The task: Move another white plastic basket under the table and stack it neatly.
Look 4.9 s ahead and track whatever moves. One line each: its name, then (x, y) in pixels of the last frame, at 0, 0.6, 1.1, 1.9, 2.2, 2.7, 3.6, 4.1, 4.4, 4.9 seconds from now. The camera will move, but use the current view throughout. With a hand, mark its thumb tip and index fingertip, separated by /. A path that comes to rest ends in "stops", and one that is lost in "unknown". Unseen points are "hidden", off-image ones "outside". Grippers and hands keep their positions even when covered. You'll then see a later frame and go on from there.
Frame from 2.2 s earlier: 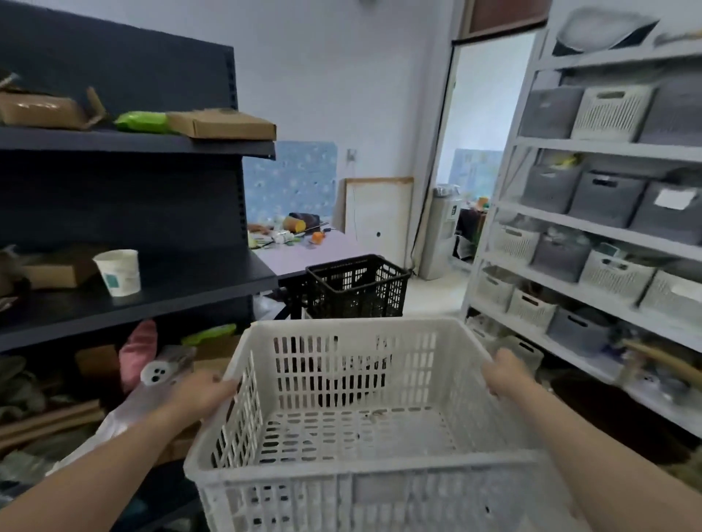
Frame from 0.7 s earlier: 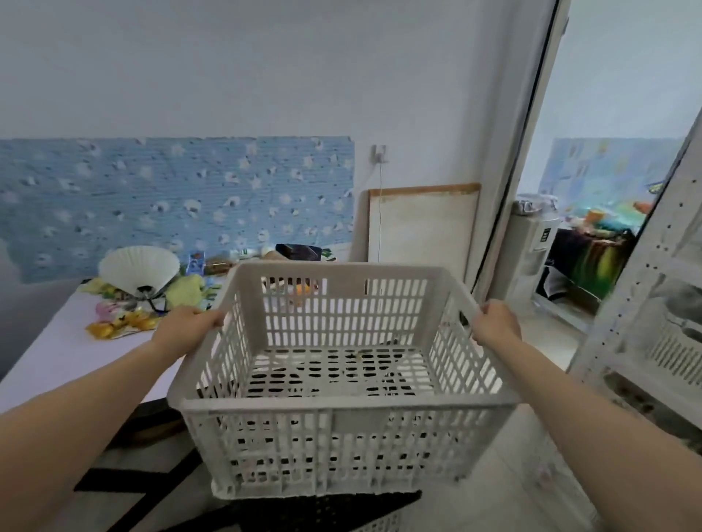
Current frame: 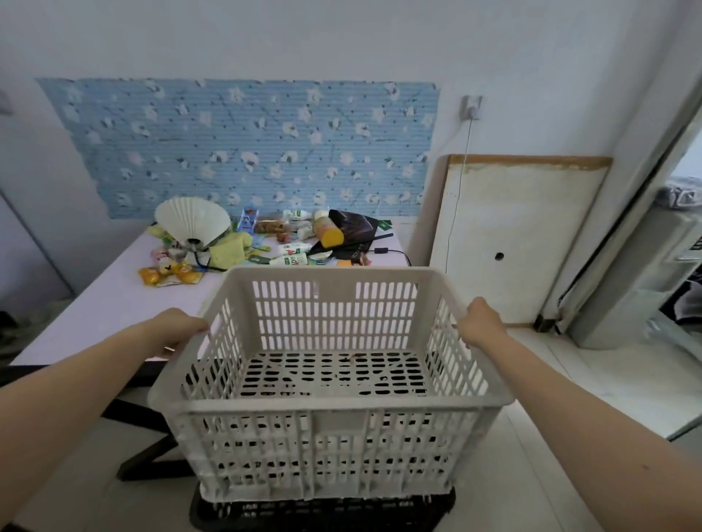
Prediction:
large white slotted plastic basket: (331, 382) (326, 394) (325, 391) (322, 401) (321, 402) (326, 400) (326, 413) (321, 423) (321, 427) (330, 425)
left hand: (207, 331)/(194, 341) (185, 354)/(177, 357) (185, 347)/(174, 357) (146, 387)/(175, 393) (177, 502)/(188, 490) (217, 531)/(202, 498) (204, 511)/(196, 490) (196, 511)/(192, 488) (196, 514)/(191, 490) (205, 514)/(199, 492)
right hand: (463, 322)/(470, 317) (462, 324)/(462, 325) (459, 329)/(467, 318) (496, 399)/(489, 396) (463, 491)/(474, 471) (433, 497)/(450, 482) (435, 503)/(454, 490) (455, 509)/(453, 508) (459, 519)/(454, 505) (461, 503)/(455, 486)

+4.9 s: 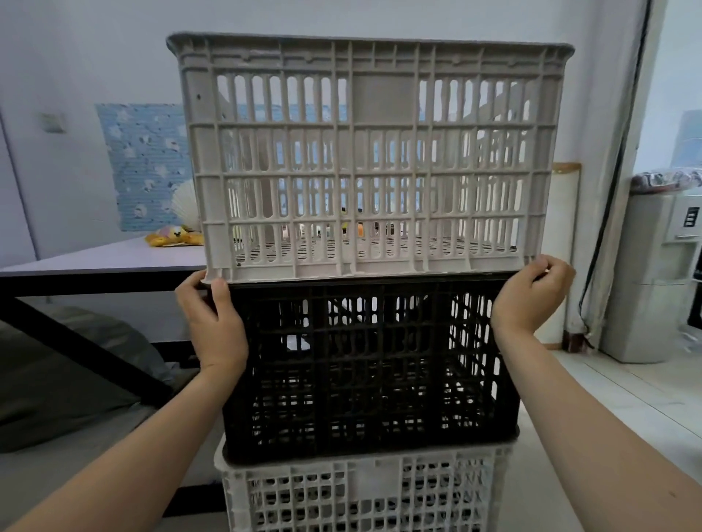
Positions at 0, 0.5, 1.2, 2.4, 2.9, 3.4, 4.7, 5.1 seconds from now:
large white slotted plastic basket: (371, 162) (369, 164) (366, 182) (366, 182) (366, 182) (366, 182) (366, 182) hidden
left hand: (213, 281)/(205, 274) (211, 284)/(205, 278) (239, 388)/(229, 376) (232, 429)/(246, 428) (230, 436)/(244, 430) (228, 435)/(227, 408) (261, 520)/(245, 508) outside
right hand: (541, 264)/(528, 262) (542, 267)/(531, 267) (497, 356)/(518, 352) (495, 392)/(505, 416) (489, 395)/(496, 415) (492, 396)/(503, 417) (476, 512)/(485, 506) outside

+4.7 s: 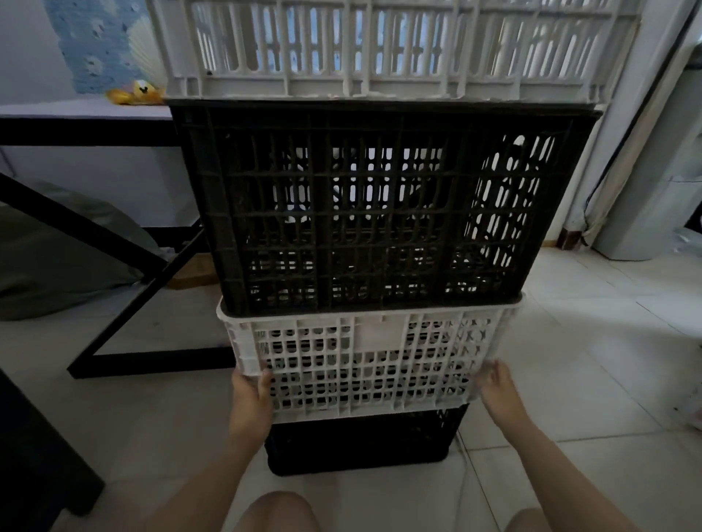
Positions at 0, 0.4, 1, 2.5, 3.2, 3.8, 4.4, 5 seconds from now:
left hand: (269, 367)/(253, 358) (273, 414)/(265, 414) (289, 419)/(266, 413) (290, 424)/(265, 416) (285, 421)/(266, 421) (288, 419)/(268, 407) (275, 412)/(269, 410) (275, 410)/(264, 401)
right hand: (473, 364)/(479, 360) (460, 401)/(470, 394) (450, 398)/(464, 400) (454, 399)/(470, 395) (457, 398)/(468, 393) (460, 399)/(469, 395) (459, 399)/(484, 389) (458, 406)/(465, 397)

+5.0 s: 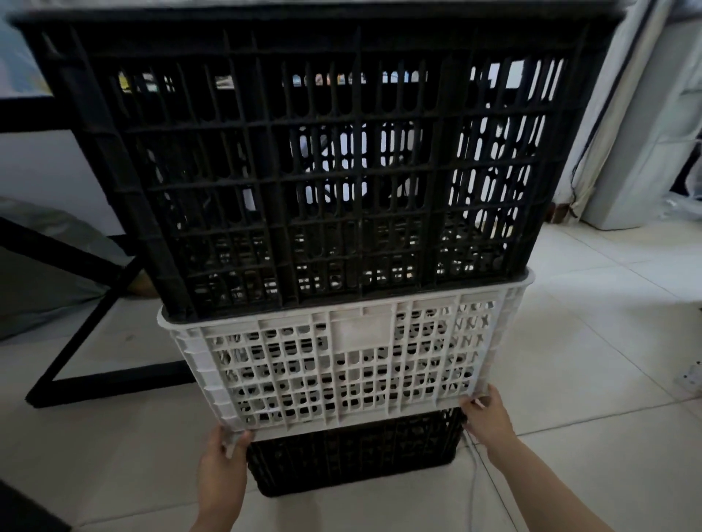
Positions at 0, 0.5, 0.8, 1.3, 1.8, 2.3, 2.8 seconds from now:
large white slotted plastic basket: (351, 3) (351, 3) (351, 3) (351, 3) outside outside outside
left hand: (251, 427)/(238, 417) (106, 269)/(90, 239) (110, 187)/(98, 169) (57, 102)/(23, 69) outside outside outside
right hand: (461, 400)/(468, 389) (557, 287)/(548, 272) (551, 216)/(510, 223) (646, 38)/(599, 56) outside outside outside

